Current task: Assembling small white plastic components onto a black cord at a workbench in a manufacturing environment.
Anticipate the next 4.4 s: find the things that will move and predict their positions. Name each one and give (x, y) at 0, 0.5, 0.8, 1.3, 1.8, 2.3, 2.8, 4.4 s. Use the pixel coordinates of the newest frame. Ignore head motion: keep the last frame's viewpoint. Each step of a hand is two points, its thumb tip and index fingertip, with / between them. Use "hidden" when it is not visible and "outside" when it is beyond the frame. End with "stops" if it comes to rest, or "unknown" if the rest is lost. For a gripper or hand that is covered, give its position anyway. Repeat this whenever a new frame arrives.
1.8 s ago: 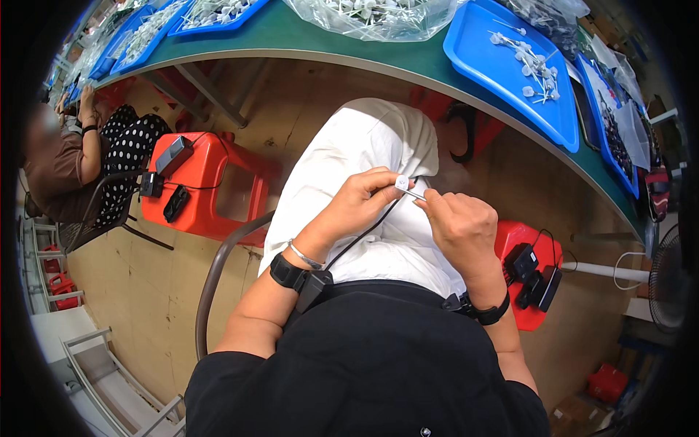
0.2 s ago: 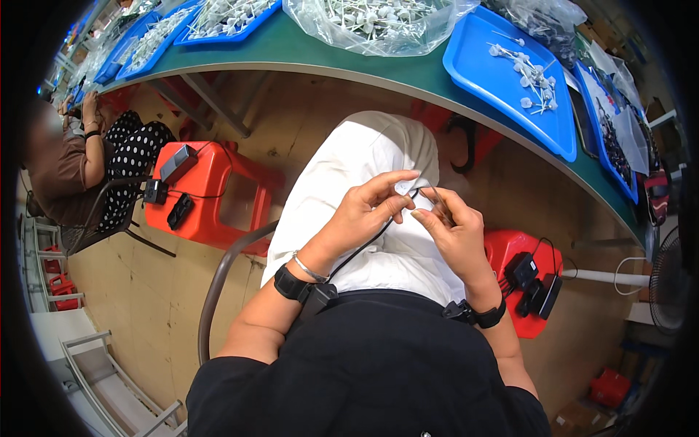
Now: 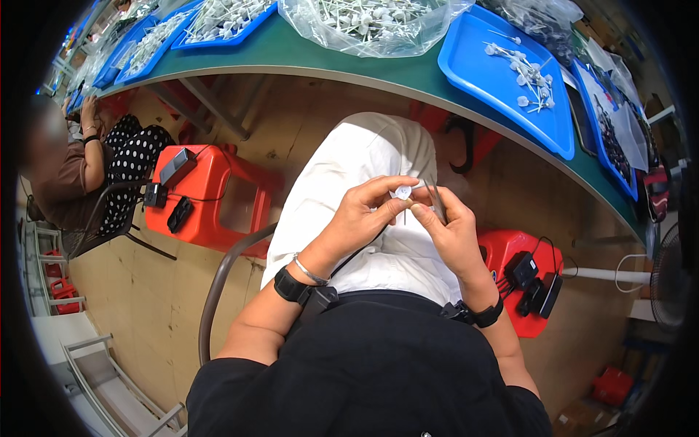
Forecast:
metal tweezers: (436, 199) (432, 199) (431, 201) (422, 203) (420, 206) (419, 206) (412, 214) (418, 206)
left hand: (406, 205)/(415, 181) (411, 206)/(418, 185) (411, 202)/(421, 194) (402, 201)/(409, 194) (404, 203)/(412, 196) (404, 206)/(412, 197) (398, 193)/(408, 186) unknown
right hand: (411, 208)/(415, 191) (416, 209)/(405, 214) (412, 211)/(403, 208) (424, 213)/(425, 191) (420, 215)/(425, 197) (422, 213)/(427, 205) stops

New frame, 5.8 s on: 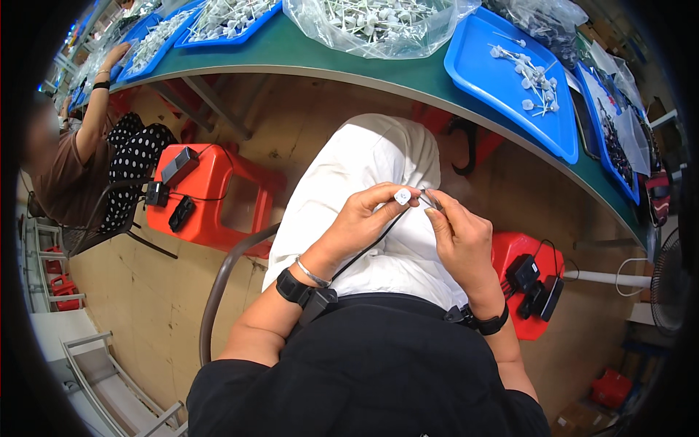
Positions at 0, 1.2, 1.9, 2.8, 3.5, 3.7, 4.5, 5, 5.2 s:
metal tweezers: (430, 201) (461, 202) (472, 197) (427, 194) (410, 215) (411, 216) (406, 218) stops
white plastic component with stem: (528, 105) (528, 105) (525, 103) (387, 190) (392, 202) (392, 203) (390, 201) (393, 206) (395, 207)
left hand: (406, 205)/(419, 194) outside (517, 112)/(508, 100) (390, 196)/(393, 186) (393, 205)/(391, 197) (393, 204)/(390, 199) (393, 202)/(388, 199) (395, 207)/(391, 203) (398, 208)/(393, 204)
right hand: (428, 209)/(433, 191) (440, 199)/(454, 176) (452, 193)/(468, 170) (429, 205)/(422, 198) (413, 224)/(417, 217) (412, 225)/(416, 217) (409, 228)/(415, 223) (411, 226)/(406, 235) (411, 225)/(403, 241)

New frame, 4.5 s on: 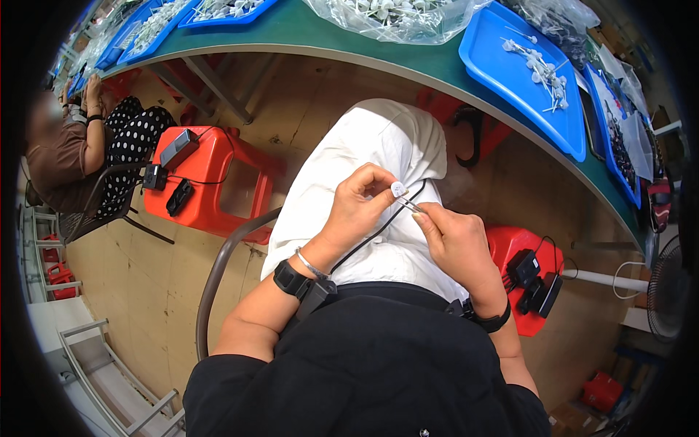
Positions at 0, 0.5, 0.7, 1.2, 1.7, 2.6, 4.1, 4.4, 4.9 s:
right hand: (416, 217)/(422, 212) (417, 216)/(411, 224) (418, 214)/(408, 230) (417, 216)/(410, 233) (417, 219)/(414, 230) (418, 218)/(427, 210) (416, 209)/(422, 189) stops

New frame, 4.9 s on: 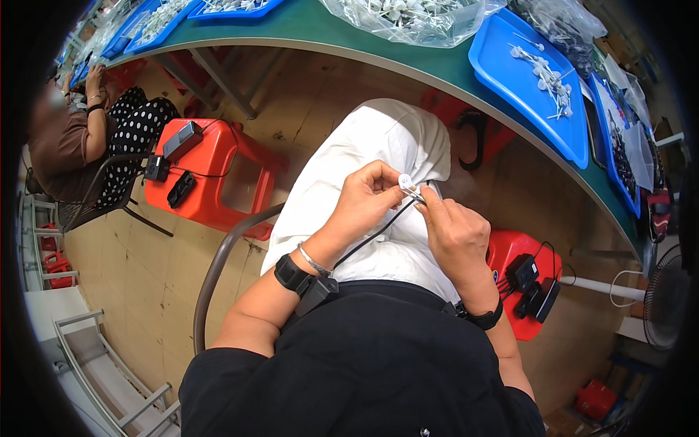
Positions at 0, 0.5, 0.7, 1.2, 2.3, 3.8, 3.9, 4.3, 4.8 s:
metal tweezers: (417, 197) (424, 199) (428, 201) (419, 201) (421, 207) (427, 201) (426, 201) (423, 201) (450, 198)
left hand: (409, 188)/(403, 182) (410, 186)/(405, 183) (409, 186)/(405, 183) (406, 187)/(403, 183) (407, 194)/(405, 190) (413, 194)/(408, 191) (413, 195)/(408, 191) (409, 197)/(406, 193) (410, 182)/(412, 165)
right hand: (418, 209)/(427, 187) (421, 208)/(429, 189) (425, 208)/(432, 191) (422, 211)/(426, 212) (425, 213)/(418, 228) (425, 212)/(433, 200) (425, 212)/(433, 200) (427, 209)/(434, 195) (436, 204)/(443, 189)

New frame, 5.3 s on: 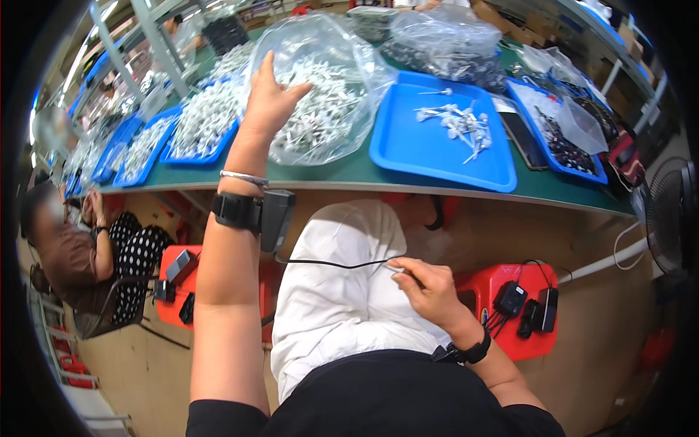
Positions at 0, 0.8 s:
metal tweezers: (408, 274) (438, 257)
left hand: (307, 78)/(286, 52) (449, 128)/(436, 129)
right hand: (392, 277)/(395, 264) (421, 256)/(427, 242)

